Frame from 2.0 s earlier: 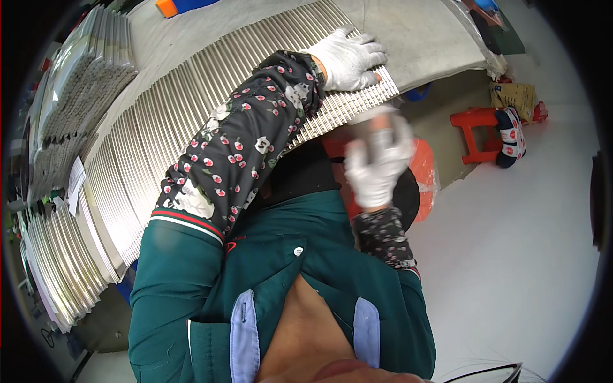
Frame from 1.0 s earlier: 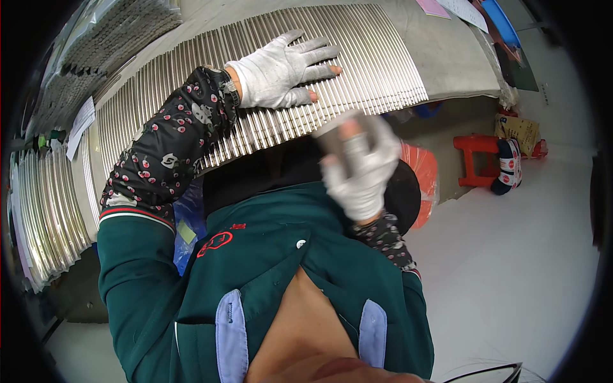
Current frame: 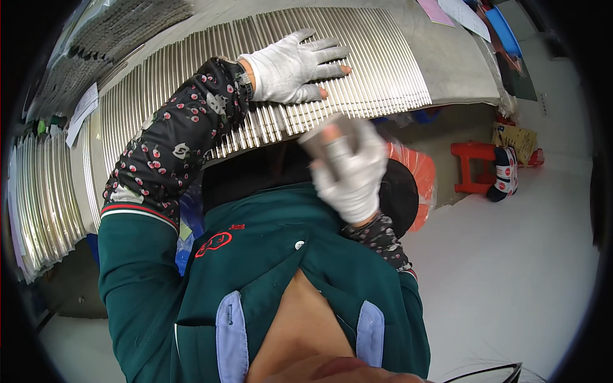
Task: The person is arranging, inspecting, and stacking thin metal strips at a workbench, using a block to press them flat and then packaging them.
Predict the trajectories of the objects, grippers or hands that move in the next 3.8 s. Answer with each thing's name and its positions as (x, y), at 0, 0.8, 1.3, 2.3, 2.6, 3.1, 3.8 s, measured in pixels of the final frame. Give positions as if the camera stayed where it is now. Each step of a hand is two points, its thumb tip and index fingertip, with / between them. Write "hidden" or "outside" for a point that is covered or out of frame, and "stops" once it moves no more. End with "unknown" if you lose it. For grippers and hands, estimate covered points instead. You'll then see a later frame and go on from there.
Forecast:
dark brown sanding block: (325, 139) (371, 129) (383, 143) (336, 128) (237, 156) (189, 184) (171, 228)
row of thin shiny metal strips: (259, 91) (245, 92) (227, 104) (194, 112) (181, 130) (164, 135) (154, 139)
right hand: (352, 140)/(373, 107) (357, 135)/(376, 105) (357, 146)/(386, 118) (310, 139)/(321, 100) (236, 173)/(217, 135) (211, 202)/(183, 207) (185, 227)/(158, 235)

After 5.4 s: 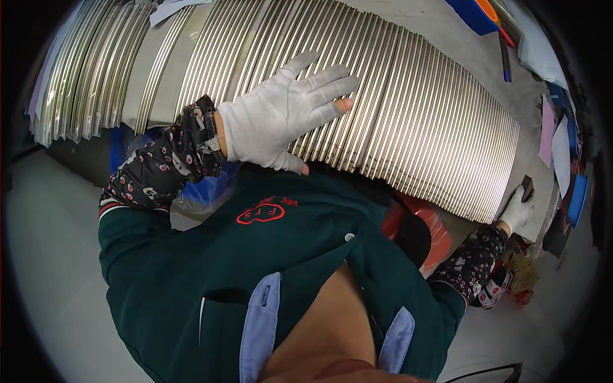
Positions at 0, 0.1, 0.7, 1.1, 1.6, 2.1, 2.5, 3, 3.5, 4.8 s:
row of thin shiny metal strips: (359, 101) (361, 98) (280, 85) (233, 88) (230, 87) (228, 87) (231, 89) (284, 84) (299, 90) (362, 113)
left hand: (301, 174)/(364, 98) (310, 171)/(365, 97) (194, 91)/(210, 22) (188, 98)/(197, 41) (180, 98)/(190, 50) (172, 99)/(185, 49) (179, 97)/(201, 39) (233, 104)/(272, 52) (231, 99)/(257, 54) (295, 135)/(344, 86)

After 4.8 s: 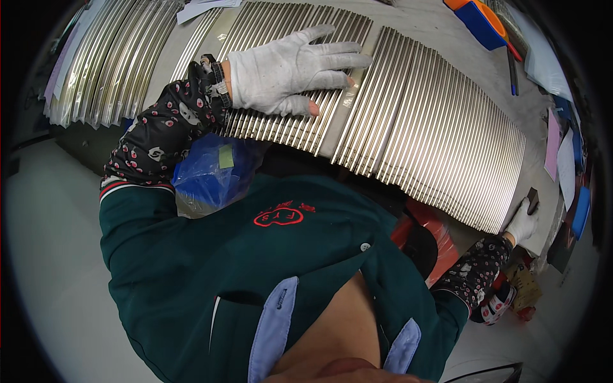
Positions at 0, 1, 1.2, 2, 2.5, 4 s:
row of thin shiny metal strips: (378, 105) (411, 121) (414, 124) (423, 130) (435, 137) (470, 162)
left hand: (318, 120)/(363, 81) (376, 148)/(413, 113) (418, 149)/(441, 116) (424, 151)/(463, 138) (439, 158)/(467, 136) (488, 196)/(510, 180)

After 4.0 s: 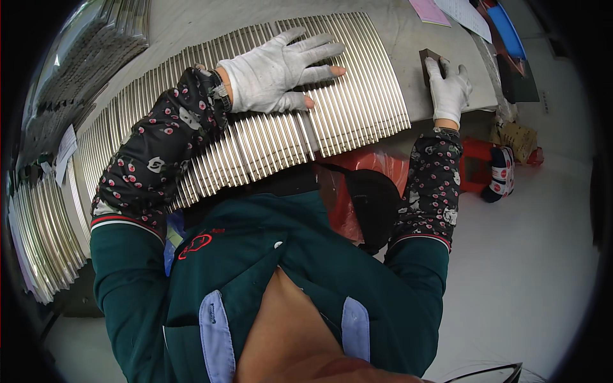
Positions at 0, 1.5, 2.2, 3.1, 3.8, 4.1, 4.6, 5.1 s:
dark brown sanding block: (432, 65) (394, 128) (394, 128) (394, 128) (278, 74) (293, 62) (280, 61) (293, 65)
row of thin shiny metal strips: (254, 107) (174, 185) (171, 193) (161, 193) (178, 178) stops
left hand: (314, 115)/(341, 68) (187, 272)/(193, 245) (197, 277)/(199, 252) (203, 263)/(224, 218) (329, 197)/(343, 154) (337, 195)/(350, 156) (333, 190)/(349, 151) (335, 194)/(343, 153)
right hand: (426, 63)/(446, 61) (321, 183)/(324, 120) (304, 211)/(304, 138) (326, 184)/(351, 107) (309, 85)/(314, 47) (312, 74)/(320, 42) (307, 69)/(310, 37) (314, 73)/(320, 46)

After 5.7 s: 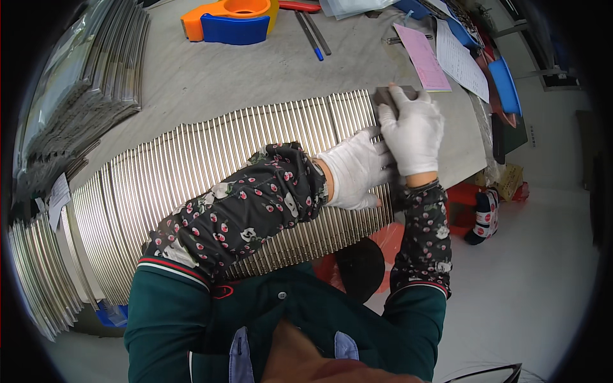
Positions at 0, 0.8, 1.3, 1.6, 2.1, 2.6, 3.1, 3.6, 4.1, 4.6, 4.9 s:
dark brown sanding block: (393, 101) (423, 116) (427, 107) stops
row of thin shiny metal strips: (235, 182) (217, 183) (250, 175) (249, 172) (249, 169) (251, 164) (249, 164) stops
left hand: (376, 202)/(389, 170) (365, 236)/(389, 204) (231, 219)/(244, 175) (210, 185)/(209, 139) (212, 181)/(210, 135) (217, 177)/(216, 132) (223, 177)/(219, 131) (226, 178)/(223, 130) (228, 178)/(225, 130) (226, 170)/(226, 128) (227, 168)/(230, 128)
right hand: (377, 108)/(381, 88) (415, 120)/(435, 105) (400, 160)/(401, 154) (390, 179)/(391, 164) (385, 173)/(385, 160) (381, 175)/(389, 158) (378, 174)/(394, 149) (364, 178)/(392, 142) (357, 182)/(382, 140) (348, 183)/(373, 139) (347, 185)/(367, 142)

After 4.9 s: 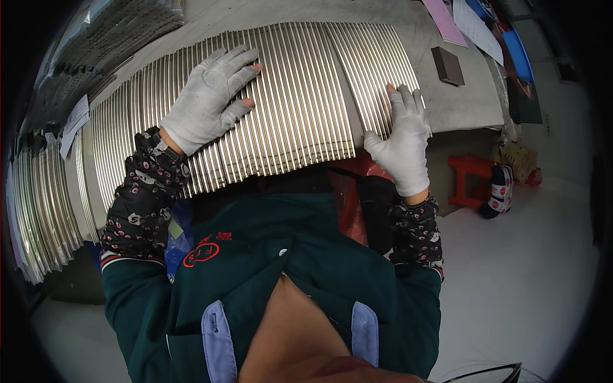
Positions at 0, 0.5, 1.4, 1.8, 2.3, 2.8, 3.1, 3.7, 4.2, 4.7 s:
row of thin shiny metal strips: (268, 103) (263, 105) (250, 107) (246, 109) (227, 107) (209, 112) (207, 113) (196, 113) (186, 120) (174, 122)
left hand: (250, 100)/(257, 63) (251, 99)/(260, 62) (253, 98)/(263, 61) (258, 98)/(264, 60) (265, 166)/(279, 120) (271, 213)/(274, 175) (269, 208)/(269, 178) (258, 201)/(246, 176) (247, 198)/(234, 176) (228, 202)/(212, 179)
right hand: (366, 128)/(387, 88) (347, 135)/(364, 88) (330, 140)/(340, 91) (325, 139)/(326, 93) (321, 149)/(306, 139) (303, 155)/(285, 147) (298, 155)/(275, 146) (280, 155)/(260, 149) (265, 155)/(242, 148) (242, 160)/(221, 156)

